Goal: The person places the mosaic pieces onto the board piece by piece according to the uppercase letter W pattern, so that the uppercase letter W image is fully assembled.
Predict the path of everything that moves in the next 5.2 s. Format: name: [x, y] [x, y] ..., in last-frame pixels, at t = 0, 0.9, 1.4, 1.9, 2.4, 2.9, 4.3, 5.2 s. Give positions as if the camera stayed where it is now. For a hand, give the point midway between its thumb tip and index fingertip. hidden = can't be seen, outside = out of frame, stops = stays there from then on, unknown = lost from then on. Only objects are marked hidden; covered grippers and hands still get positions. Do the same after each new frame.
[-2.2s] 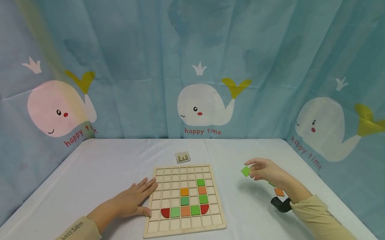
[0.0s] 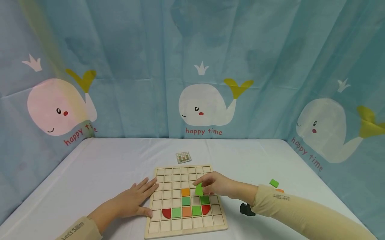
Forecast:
green square mosaic tile: [199, 191] [184, 196] [172, 200] [167, 203] stops
right hand: [195, 189] [180, 197] [168, 201] [163, 203] [163, 203] [171, 194] [232, 162] [265, 170]

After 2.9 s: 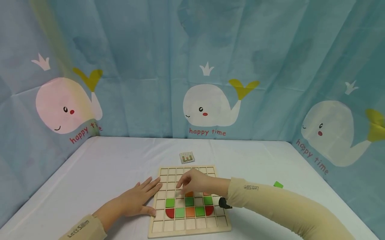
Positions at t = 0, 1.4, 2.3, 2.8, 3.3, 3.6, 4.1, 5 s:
right hand: [174, 194] [236, 164] [269, 172] [279, 179] [285, 188] [285, 195] [284, 200] [284, 199]

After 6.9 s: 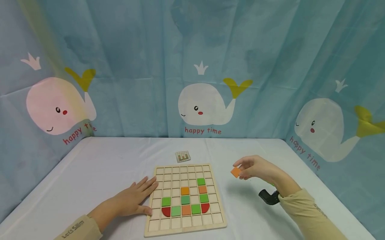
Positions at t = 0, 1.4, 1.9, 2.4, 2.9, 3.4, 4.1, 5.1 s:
orange square mosaic tile: [236, 172] [207, 171] [198, 172] [191, 173] [184, 180] [175, 186] [167, 190] [167, 192]
right hand: [233, 172] [204, 170] [195, 172] [188, 175] [180, 182] [171, 186] [163, 189] [165, 185]

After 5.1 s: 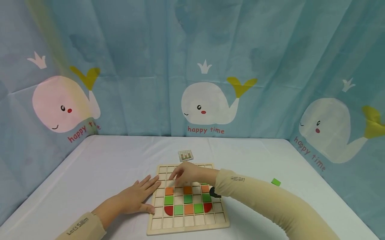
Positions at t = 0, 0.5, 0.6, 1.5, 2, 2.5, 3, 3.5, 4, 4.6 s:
right hand: [168, 184] [180, 172] [183, 171] [216, 161] [235, 158] [252, 157] [265, 160] [271, 167] [272, 180] [275, 185]

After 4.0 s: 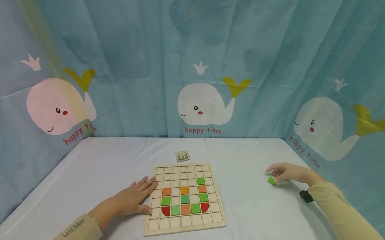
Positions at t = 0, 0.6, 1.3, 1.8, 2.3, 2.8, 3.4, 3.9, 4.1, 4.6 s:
green square mosaic tile: [272, 181] [272, 181] [271, 181] [271, 175] [266, 168] [253, 166] [238, 165] [225, 167] [222, 168] [213, 169]
right hand: [268, 179] [271, 183] [271, 184] [271, 179] [265, 169] [250, 165] [234, 164] [222, 167] [218, 167] [209, 168]

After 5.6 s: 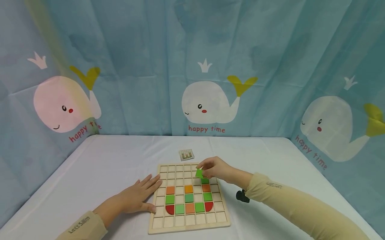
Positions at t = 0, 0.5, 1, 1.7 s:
green square mosaic tile: [199, 173] [190, 176] [181, 178] [171, 181]
right hand: [196, 172] [186, 176] [176, 177] [166, 181]

